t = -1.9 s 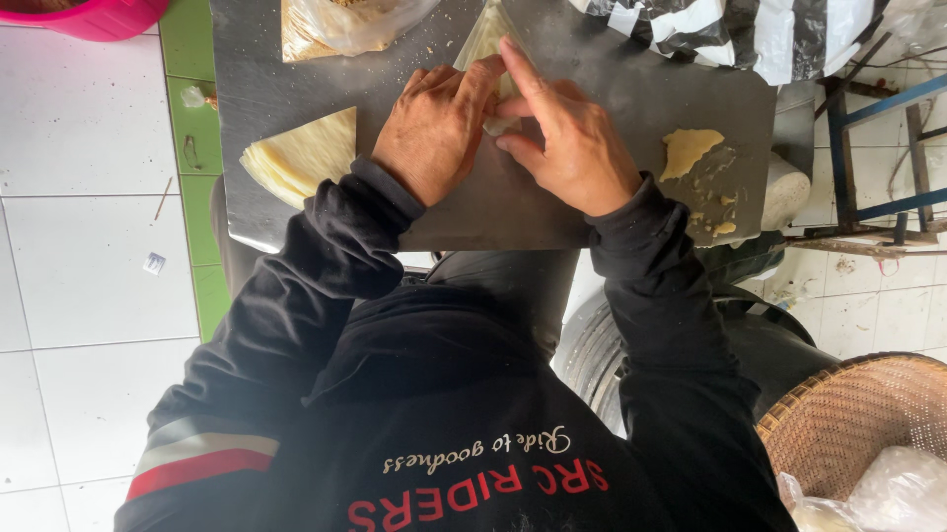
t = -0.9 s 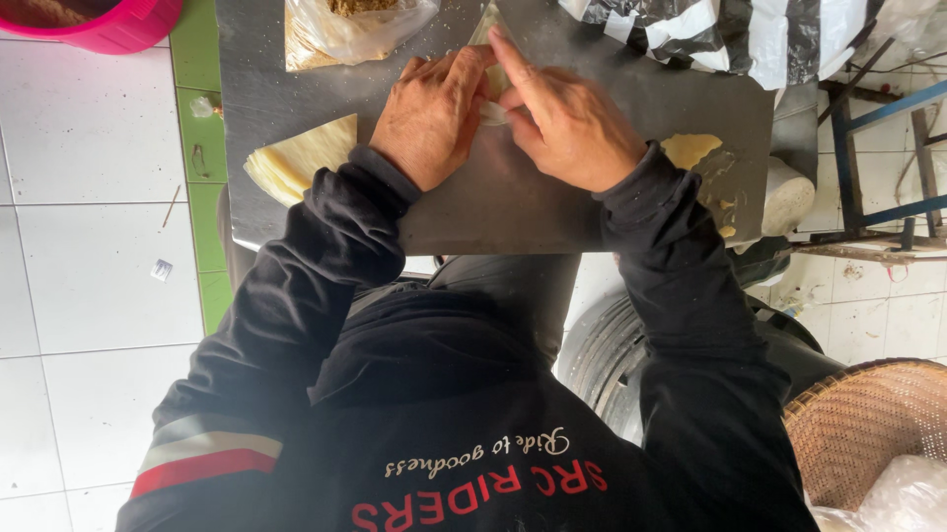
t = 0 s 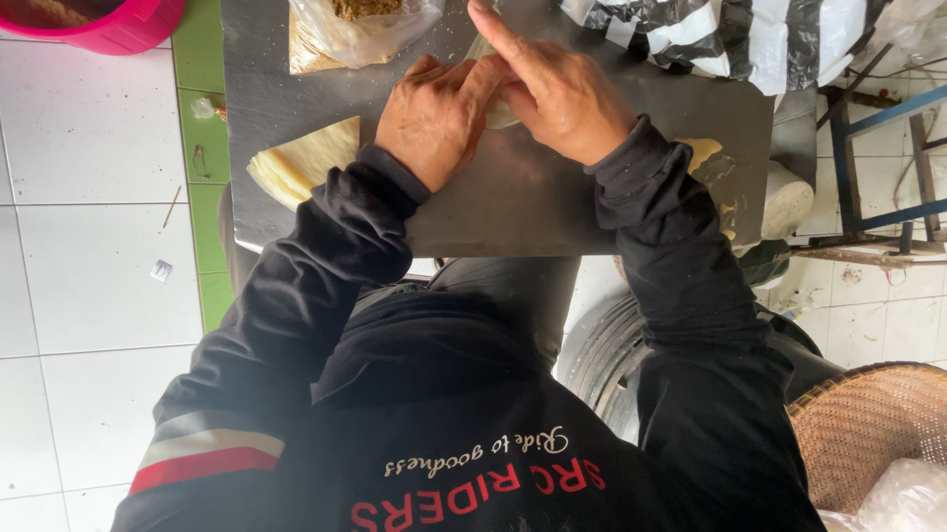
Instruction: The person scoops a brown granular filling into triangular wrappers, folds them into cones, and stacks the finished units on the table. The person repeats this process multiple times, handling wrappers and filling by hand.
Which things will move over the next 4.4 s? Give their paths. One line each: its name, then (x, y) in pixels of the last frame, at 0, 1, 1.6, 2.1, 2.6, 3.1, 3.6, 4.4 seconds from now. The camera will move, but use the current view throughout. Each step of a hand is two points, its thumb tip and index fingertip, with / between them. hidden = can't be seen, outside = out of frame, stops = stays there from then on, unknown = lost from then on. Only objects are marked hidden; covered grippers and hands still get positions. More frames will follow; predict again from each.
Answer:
left hand: (476, 103)/(501, 65) (483, 82)/(489, 41) (480, 92)/(478, 52) (484, 87)/(485, 10) (485, 87)/outside (481, 70)/outside (477, 58)/outside (486, 161)/(486, 119)
right hand: (505, 85)/(489, 12) (514, 94)/(502, 24) (510, 98)/(501, 37) (516, 86)/(501, 30) (509, 83)/(497, 22) (503, 77)/(496, 19) (503, 76)/(503, 16) (518, 82)/(491, 25)

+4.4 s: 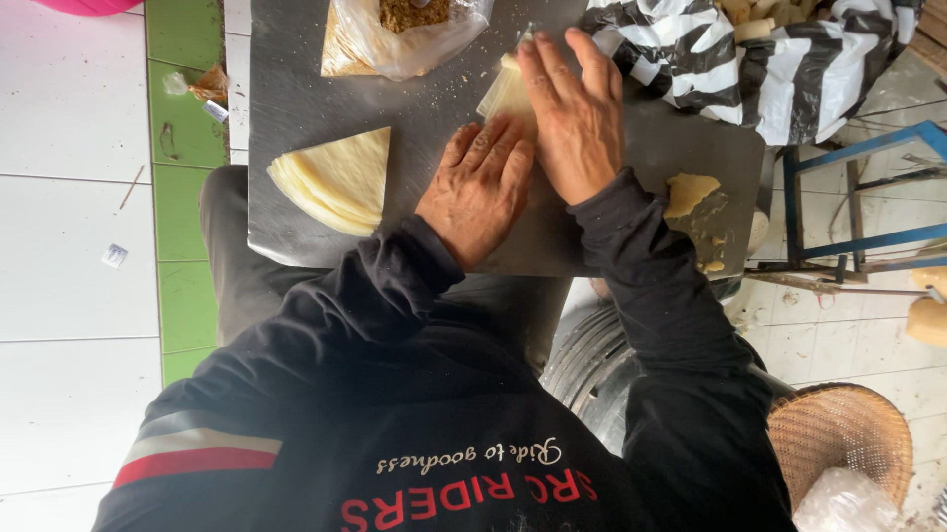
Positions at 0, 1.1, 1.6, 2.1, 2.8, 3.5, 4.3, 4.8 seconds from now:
triangular pastry wrapper: (512, 64) outside hidden hidden hidden hidden hidden hidden
small plastic spoon: hidden outside outside outside outside (548, 109) (539, 106) (540, 104)
left hand: (516, 174)/(523, 134) (514, 178)/(515, 146) (512, 184)/(518, 145) (511, 190)/(511, 160) (507, 188)/(511, 158) (506, 170)/(504, 140) (509, 176)/(509, 130) (511, 174)/(509, 133)
right hand: (547, 99)/(533, 41) (797, 2)/outside outside outside outside (566, 109)/(563, 92) (569, 119)/(552, 97) (576, 119)/(557, 93)

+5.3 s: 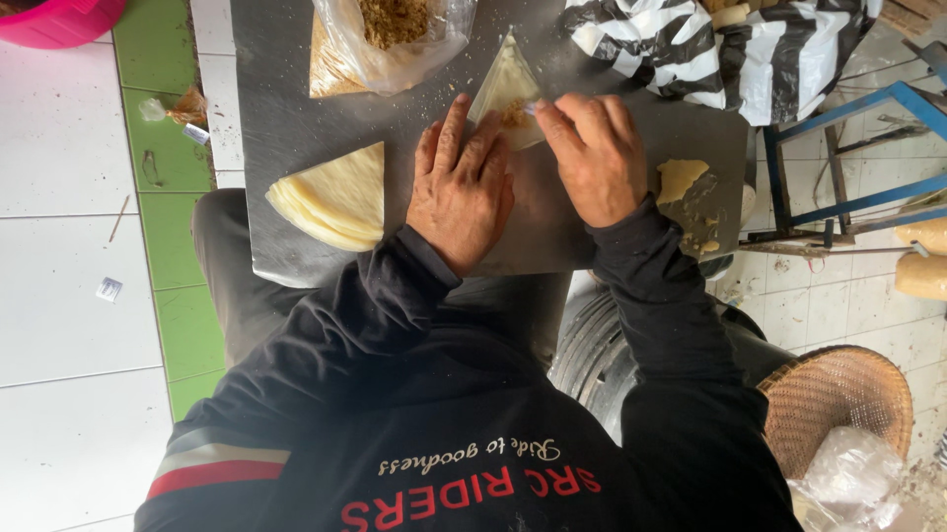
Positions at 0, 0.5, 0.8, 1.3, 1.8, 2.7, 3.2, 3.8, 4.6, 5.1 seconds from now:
small plastic spoon: (530, 108) (537, 103) (537, 101) outside outside hidden hidden hidden hidden hidden
left hand: (501, 173)/(499, 135) (503, 153)/(520, 94) (499, 153)/(514, 94) (487, 174)/(485, 134) (476, 156)/(471, 139) (490, 142)/(490, 128) (492, 144)/(504, 99) (500, 148)/(512, 96) (495, 125)/(489, 53) (489, 140)/(522, 71)
right hand: (560, 119)/(543, 96) (557, 123)/(540, 99) (563, 116)/(551, 93) (454, 2)/outside (565, 64)/(575, 15) (545, 130)/(587, 72) (532, 135)/(590, 78) (521, 145)/(576, 78) (532, 143)/(551, 67) (528, 150)/(554, 60)

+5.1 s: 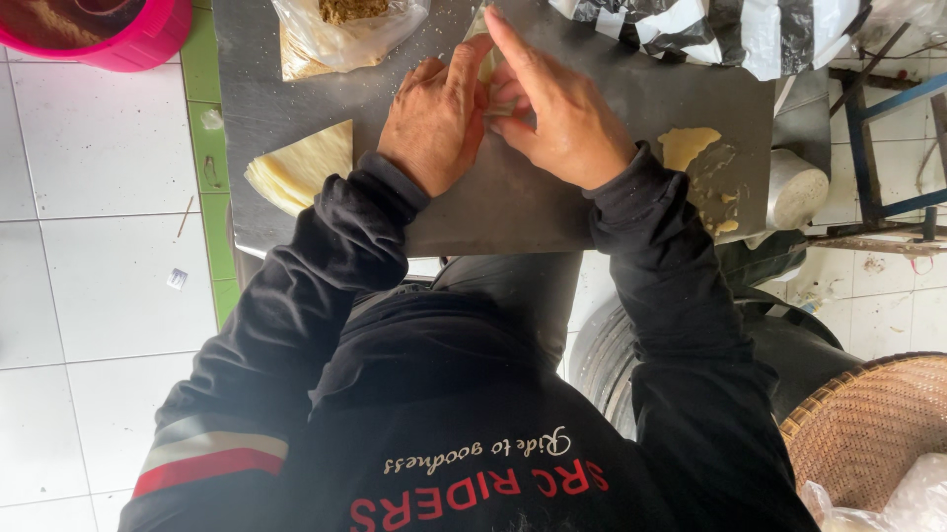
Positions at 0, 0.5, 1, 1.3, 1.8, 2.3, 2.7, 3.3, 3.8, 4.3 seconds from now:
left hand: (467, 117)/(483, 39) (472, 114)/(499, 67) (477, 121)/(506, 91) (480, 114)/(493, 94) (478, 103)/(502, 68) (469, 84)/(490, 41) (469, 74)/(486, 30) (478, 82)/(470, 76) (474, 69)/(468, 65) (469, 71)/(464, 64)
right hand: (501, 122)/(497, 18) (508, 119)/(512, 54) (509, 126)/(519, 44) (508, 121)/(521, 39) (505, 108)/(500, 95) (511, 76)/(508, 69) (509, 65)/(504, 62) (500, 90)/(500, 70) (499, 65)/(500, 64) (496, 75)/(495, 69)

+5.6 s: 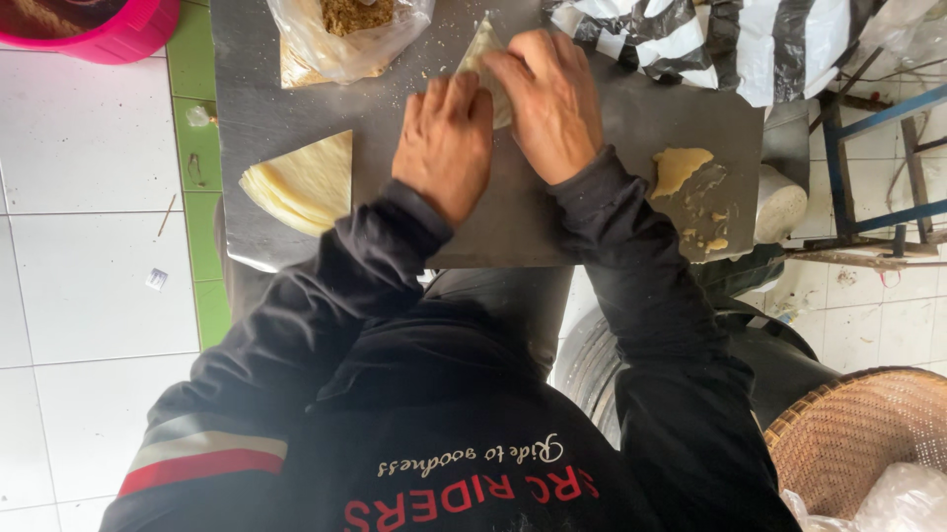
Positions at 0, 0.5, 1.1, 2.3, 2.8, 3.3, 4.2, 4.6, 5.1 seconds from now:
triangular pastry wrapper: (491, 62) (476, 47) (488, 16) (464, 95) (587, 57) hidden hidden hidden hidden
small plastic spoon: hidden hidden outside outside outside outside outside outside (513, 79)
left hand: (474, 130)/(478, 107) (477, 156)/(474, 112) (477, 155)/(475, 127) (469, 125)/(470, 95) (502, 158)/(495, 101) (490, 162)/(482, 131) (492, 167)/(483, 139) (491, 170)/(479, 139) (482, 161)/(475, 135)
right hand: (511, 80)/(490, 52) (510, 69)/(498, 11) outside (484, 108)/(495, 16) (586, 89)/(620, 37) (490, 56)/(497, 6) outside outside (526, 74)/(523, 61)

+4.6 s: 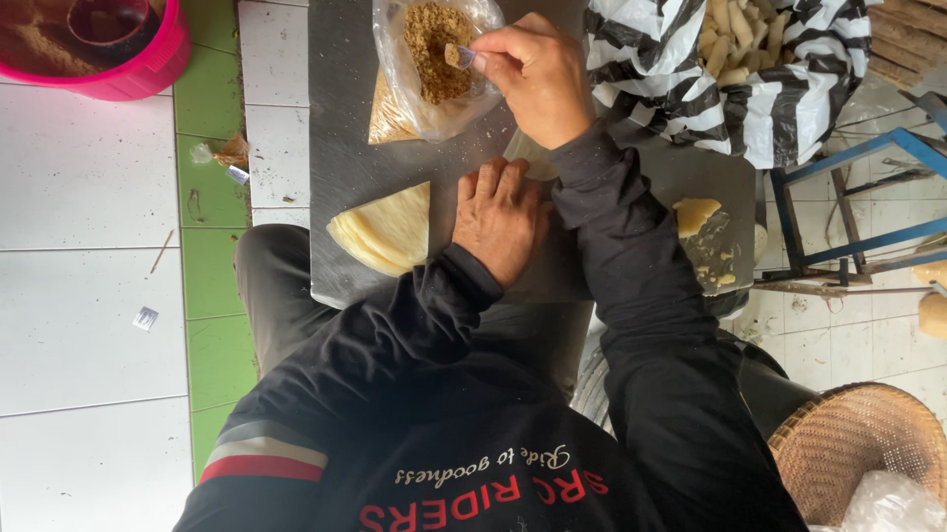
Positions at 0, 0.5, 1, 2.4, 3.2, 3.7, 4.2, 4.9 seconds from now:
triangular pastry wrapper: (527, 152) (527, 152) (527, 152) (527, 152) (543, 141) stops
small plastic spoon: (463, 56) (567, 137) (549, 150) (456, 64) (450, 74) hidden hidden hidden
left hand: (543, 212)/(535, 185) (538, 205)/(534, 182) (537, 204)/(535, 175) (530, 208)/(528, 181) (514, 168)/(512, 163) (517, 170)/(512, 165) (535, 171)/(536, 161) (516, 167)/(531, 145)
right hand: (477, 57)/(477, 45) (580, 134)/(580, 123) (581, 159)/(566, 143) (485, 60)/(480, 51) (576, 162)/(602, 126) (576, 161)/(603, 125) (553, 172)/(575, 126) (548, 187)/(572, 117)

